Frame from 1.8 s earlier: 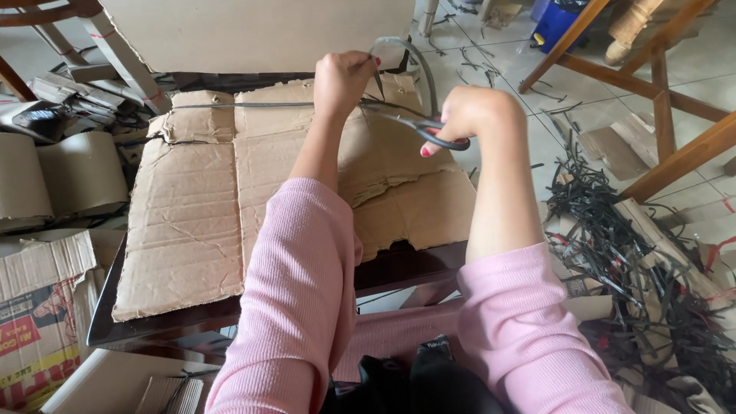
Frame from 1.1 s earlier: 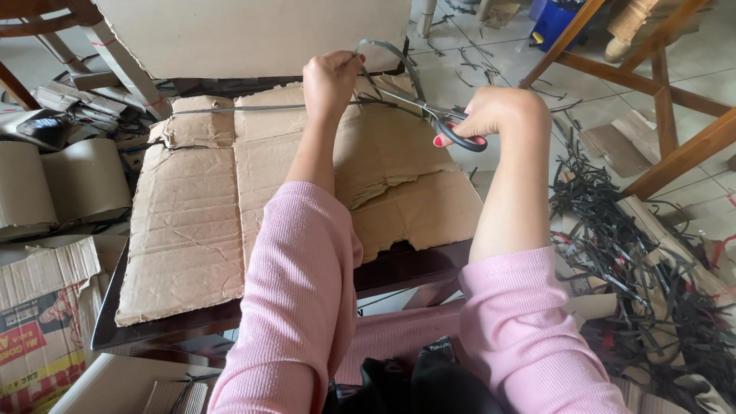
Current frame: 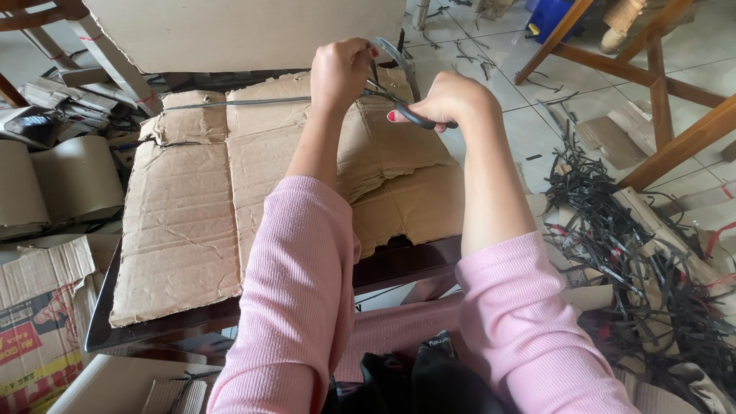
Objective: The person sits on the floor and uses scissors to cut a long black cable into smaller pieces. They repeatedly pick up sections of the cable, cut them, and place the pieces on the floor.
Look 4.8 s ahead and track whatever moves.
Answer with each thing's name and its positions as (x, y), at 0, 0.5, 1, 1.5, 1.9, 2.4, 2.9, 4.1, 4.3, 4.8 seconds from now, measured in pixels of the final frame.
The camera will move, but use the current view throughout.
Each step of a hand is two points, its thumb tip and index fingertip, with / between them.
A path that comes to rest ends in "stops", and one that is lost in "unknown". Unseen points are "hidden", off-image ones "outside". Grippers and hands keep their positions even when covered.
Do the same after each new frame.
black-handled scissors: (401, 107) (397, 110) (389, 113) (392, 111) (420, 102) (393, 105) (341, 134) (347, 217) stops
black plastic strap: (397, 54) (400, 55) (399, 56) (400, 40) (387, 39) (370, 47) (323, 149) (246, 202) (241, 204) (183, 180)
left hand: (362, 52)/(374, 57) (366, 48)/(376, 56) (371, 48)/(376, 63) (371, 30)/(380, 38) (352, 70)/(353, 78) (342, 69)/(323, 75) (309, 199)/(301, 189) (196, 243)/(148, 256) (156, 241)/(126, 269) (119, 238)/(108, 255)
right hand: (385, 118)/(437, 122) (385, 128)/(432, 129) (382, 130)/(422, 126) (366, 115)/(411, 135) (393, 112)/(442, 128) (366, 115)/(414, 128) (354, 156)/(359, 156) (360, 237)/(358, 205) (351, 234)/(353, 198) (353, 227)/(361, 178)

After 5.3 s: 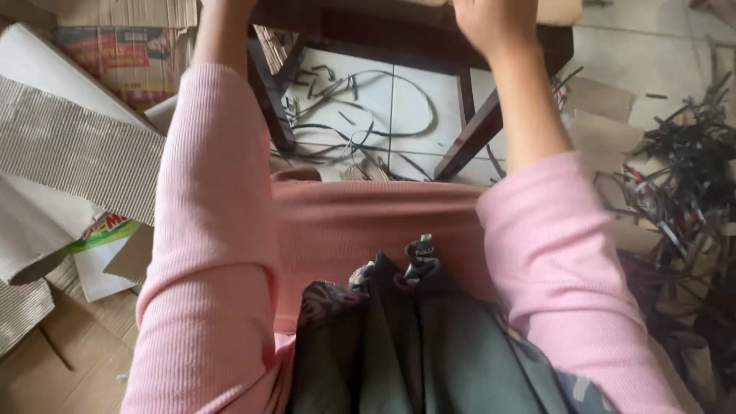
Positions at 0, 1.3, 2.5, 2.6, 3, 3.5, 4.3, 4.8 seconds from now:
black plastic strap: hidden (309, 164) (296, 171) stops
long black plastic strap: hidden hidden hidden hidden hidden (221, 133) (227, 105) (186, 93)
narrow brown corrugated cardboard piece: (132, 255) (132, 255) (132, 255) (150, 238) (178, 229) (200, 180) stops
left hand: (291, 1)/(289, 8) (281, 165)/(275, 166) (167, 240)/(152, 240) (191, 237)/(174, 243) (219, 219)/(187, 228) (154, 198)/(116, 194) (158, 124)/(167, 132) (46, 129)/(75, 124)

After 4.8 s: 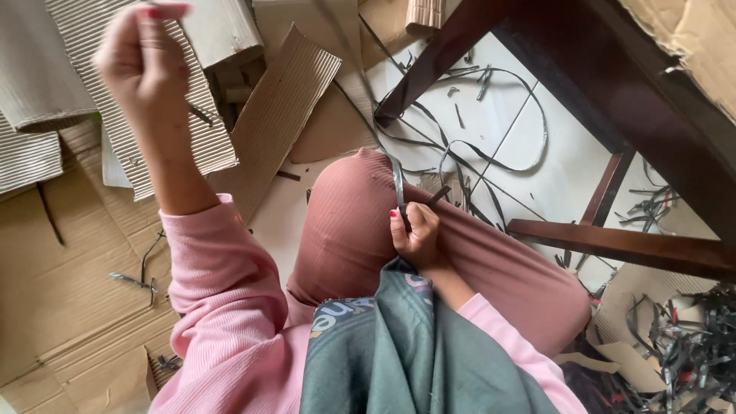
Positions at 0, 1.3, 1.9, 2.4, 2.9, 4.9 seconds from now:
black plastic strap: (398, 178) (449, 147) (557, 214) (522, 295) (544, 343) (660, 225)
long black plastic strap: (351, 52) (428, 169) (498, 182) (444, 239) (510, 283) (474, 168)
left hand: (148, 11)/(187, 16) (407, 172)/(406, 169) (443, 168)/(442, 167) (512, 380)/(505, 373) (508, 389)/(537, 328) (605, 195)/(580, 202)
right hand: (398, 212)/(410, 227) (449, 181)/(443, 175) (547, 202)/(543, 192) (478, 276)/(504, 258) (557, 331)/(526, 304) outside

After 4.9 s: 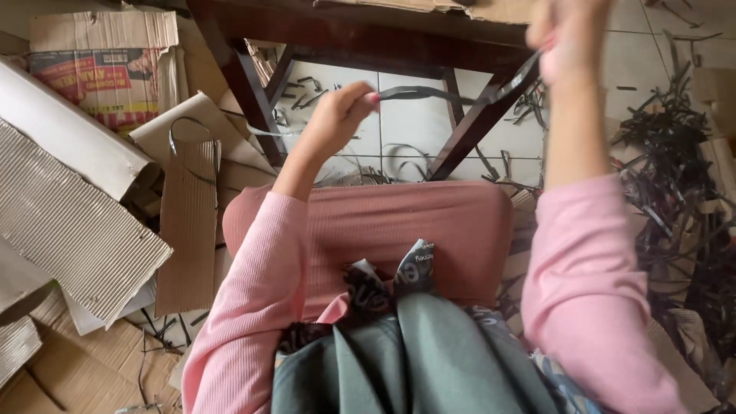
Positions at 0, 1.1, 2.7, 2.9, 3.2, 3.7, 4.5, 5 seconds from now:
black-handled scissors: hidden hidden (483, 84) (491, 81) (533, 84) (636, 86) (504, 95) (452, 95)
black plastic strap: (425, 92) (436, 51) hidden hidden hidden hidden hidden hidden
long black plastic strap: (276, 132) (354, 111) (235, 125) (247, 129) (226, 122) (314, 140) (356, 156) (314, 135)
left hand: (378, 97)/(377, 114) (366, 78)/(364, 92) (352, 47)/(371, 42) (344, 61)/(347, 72) (310, 66)/(297, 70) (211, 80)/(198, 84) (389, 95)/(401, 97) (372, 63)/(389, 77)
right hand: outside (492, 26)/(506, 25) (458, 67)/(466, 72) (505, 59)/(513, 77) (541, 68)/(549, 83) (647, 73)/(638, 84) (455, 95)/(459, 92) (421, 89)/(427, 90)

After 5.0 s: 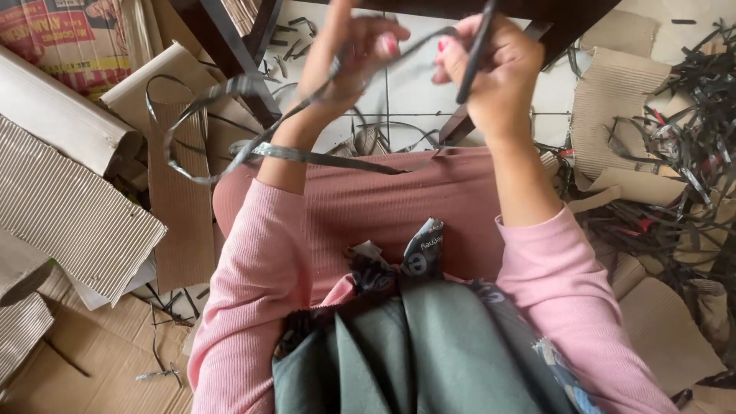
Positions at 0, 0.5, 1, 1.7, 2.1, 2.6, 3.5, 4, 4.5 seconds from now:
black-handled scissors: (478, 48) (403, 97) (375, 81) (613, 4) (562, 16) (513, 24) (406, 30) outside outside
long black plastic strap: (305, 103) (332, 189) (309, 172) (377, 82) (355, 0) outside outside (394, 45) (403, 25)
left hand: (375, 6)/(398, 23) (395, 91)/(374, 23) (358, 113)/(371, 97) (313, 153)/(377, 130) (336, 128)/(323, 127) (369, 93)/(395, 122) (386, 99)/(394, 69) (329, 80)/(338, 98) (342, 80)/(352, 65)
right hand: (439, 40)/(447, 41) (410, 46)/(404, 46) (388, 71)/(382, 54) outside/(586, 9) outside/(506, 5) (465, 81)/(466, 58) (381, 94)/(387, 90) (466, 0)/(475, 2) (469, 19)/outside

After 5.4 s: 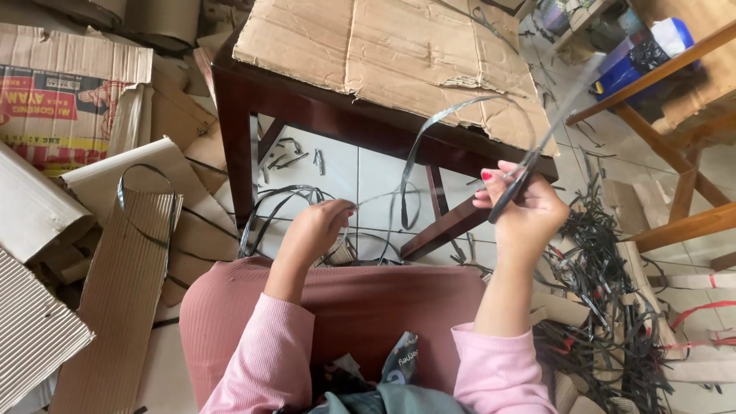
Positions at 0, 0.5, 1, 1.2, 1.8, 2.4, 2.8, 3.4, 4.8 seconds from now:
black-handled scissors: (538, 149) (455, 267) (413, 295) (403, 295) (381, 291) (382, 284) (380, 287) (391, 248) hidden
long black plastic strap: (412, 155) (349, 230) (351, 238) (347, 239) (362, 245) (357, 241) (357, 245) (346, 239) (366, 254)
left hand: (347, 215)/(355, 207) (352, 210)/(359, 202) (347, 257)/(367, 197) (341, 262)/(368, 200) (356, 285)/(381, 212) (354, 279)/(375, 209) (355, 279)/(377, 212) (354, 224)/(355, 180) (377, 228)/(378, 215)
right hand: (486, 173)/(498, 166) (452, 274)/(435, 270) (422, 326)/(410, 314) (421, 333)/(403, 321) (411, 325)/(393, 323) (414, 303)/(400, 319) (410, 307)/(400, 321) (383, 268)/(385, 265) (378, 239)/(378, 235)

